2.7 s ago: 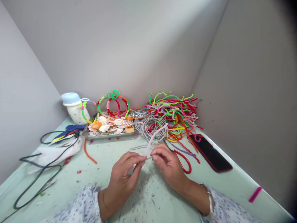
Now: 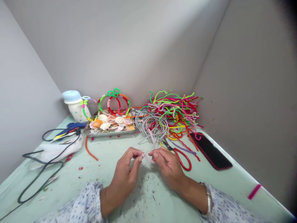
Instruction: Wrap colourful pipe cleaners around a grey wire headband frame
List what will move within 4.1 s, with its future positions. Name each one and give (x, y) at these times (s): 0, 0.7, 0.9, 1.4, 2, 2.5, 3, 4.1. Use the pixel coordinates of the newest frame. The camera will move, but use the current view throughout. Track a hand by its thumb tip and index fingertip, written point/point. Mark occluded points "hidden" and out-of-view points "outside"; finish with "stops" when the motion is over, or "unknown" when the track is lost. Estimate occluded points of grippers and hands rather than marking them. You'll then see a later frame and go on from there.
pale pink pipe cleaner: (150, 159) (147, 161) (151, 161) (155, 170) (155, 167) (159, 174) (155, 189) (159, 193)
grey wire headband frame: (148, 155) (145, 155) (148, 151) (150, 154) (153, 154) (152, 154) (152, 155) (145, 145)
left hand: (142, 157)/(144, 158) (138, 152)/(140, 153) (141, 155)/(144, 157) (144, 159)/(147, 160) (147, 162)/(152, 166) (146, 161)/(150, 165) (147, 161)/(151, 165) (146, 160)/(150, 162)
right hand: (155, 153)/(150, 158) (154, 152)/(158, 167) (152, 151)/(152, 157) (150, 162)/(152, 169) (149, 152)/(154, 162) (149, 152)/(150, 161) (149, 151)/(151, 161) (155, 165)/(147, 166)

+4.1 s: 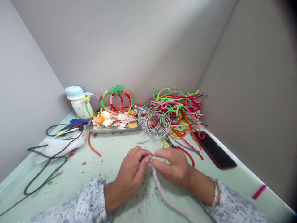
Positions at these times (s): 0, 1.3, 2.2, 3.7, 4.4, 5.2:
pale pink pipe cleaner: (161, 191) (184, 158) (166, 140) (158, 139) stops
left hand: (148, 157)/(152, 159) (149, 159)/(152, 162) (149, 161)/(149, 166) (150, 164)/(150, 170) (148, 161)/(149, 164) (148, 160)/(149, 163)
right hand: (158, 163)/(149, 163) (156, 157)/(153, 158) (151, 157)/(152, 160) (151, 156)/(155, 164) (158, 147)/(157, 148) (156, 151)/(159, 149)

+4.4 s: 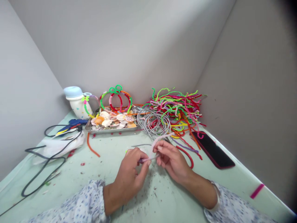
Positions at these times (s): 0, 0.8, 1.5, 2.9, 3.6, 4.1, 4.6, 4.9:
grey wire headband frame: (145, 145) (144, 145) (144, 144) (144, 143) (146, 141) stops
left hand: (148, 161)/(148, 164) (147, 160)/(148, 163) (146, 158)/(147, 161) (146, 158)/(150, 156) (147, 158)/(150, 155) (147, 158)/(149, 158) (147, 158)/(150, 156) (148, 158)/(151, 159)
right hand: (158, 147)/(156, 148) (156, 150)/(159, 149) (155, 150)/(156, 148) (153, 152)/(155, 151) stops

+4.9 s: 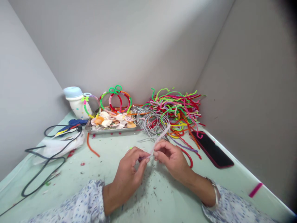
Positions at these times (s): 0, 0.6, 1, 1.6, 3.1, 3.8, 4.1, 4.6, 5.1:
pale pink pipe cleaner: (156, 142) (156, 143) (157, 146) (156, 148) (161, 154) (177, 180) (179, 181) (179, 186) (178, 187)
grey wire headband frame: (147, 139) (148, 139) (148, 139) (148, 139) (149, 144) (155, 151) (152, 154) stops
left hand: (147, 158)/(150, 159) (147, 158)/(150, 158) (147, 157)/(149, 162) (146, 156)/(149, 161) (139, 150)/(142, 153) (146, 155)/(147, 161) (147, 156)/(149, 162) (148, 157)/(149, 166) (148, 160)/(149, 166)
right hand: (154, 153)/(155, 152) (154, 153)/(155, 152) (153, 154)/(155, 154) (155, 152)/(156, 151) (148, 165)/(142, 157) (157, 162)/(153, 163) (159, 157)/(155, 152) stops

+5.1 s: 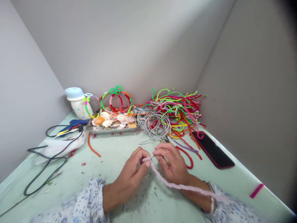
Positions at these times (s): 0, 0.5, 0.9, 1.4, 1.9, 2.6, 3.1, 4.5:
pale pink pipe cleaner: (179, 186) (176, 186) (177, 179) (177, 162) (168, 146) (154, 140) (156, 137) (156, 137)
left hand: (149, 160)/(149, 166) (148, 160)/(148, 163) (148, 160)/(148, 164) (149, 161)/(149, 164) (150, 162)/(147, 166) (151, 161)/(146, 165) (150, 160)/(146, 164) (145, 155)/(146, 159)
right hand: (160, 156)/(154, 153) (158, 156)/(153, 154) (158, 157)/(153, 156) (158, 159)/(153, 157) (158, 159)/(154, 159) (157, 160)/(152, 158) (157, 159)/(152, 157) (155, 156)/(151, 154)

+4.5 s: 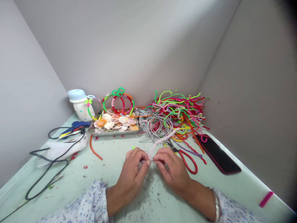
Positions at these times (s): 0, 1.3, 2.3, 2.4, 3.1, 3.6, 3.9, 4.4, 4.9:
pale pink pipe cleaner: (159, 141) (159, 138) (159, 140) (159, 140) (156, 147) (158, 150) stops
left hand: (148, 160)/(149, 164) (146, 160)/(150, 162) (147, 160)/(152, 159) (147, 160)/(153, 159) (148, 161)/(151, 159) (148, 161)/(151, 161) (149, 160)/(151, 159) (149, 161)/(151, 163) (150, 162)/(152, 164)
right hand: (158, 161)/(154, 159) (161, 154)/(157, 150) (161, 155)/(160, 156) stops

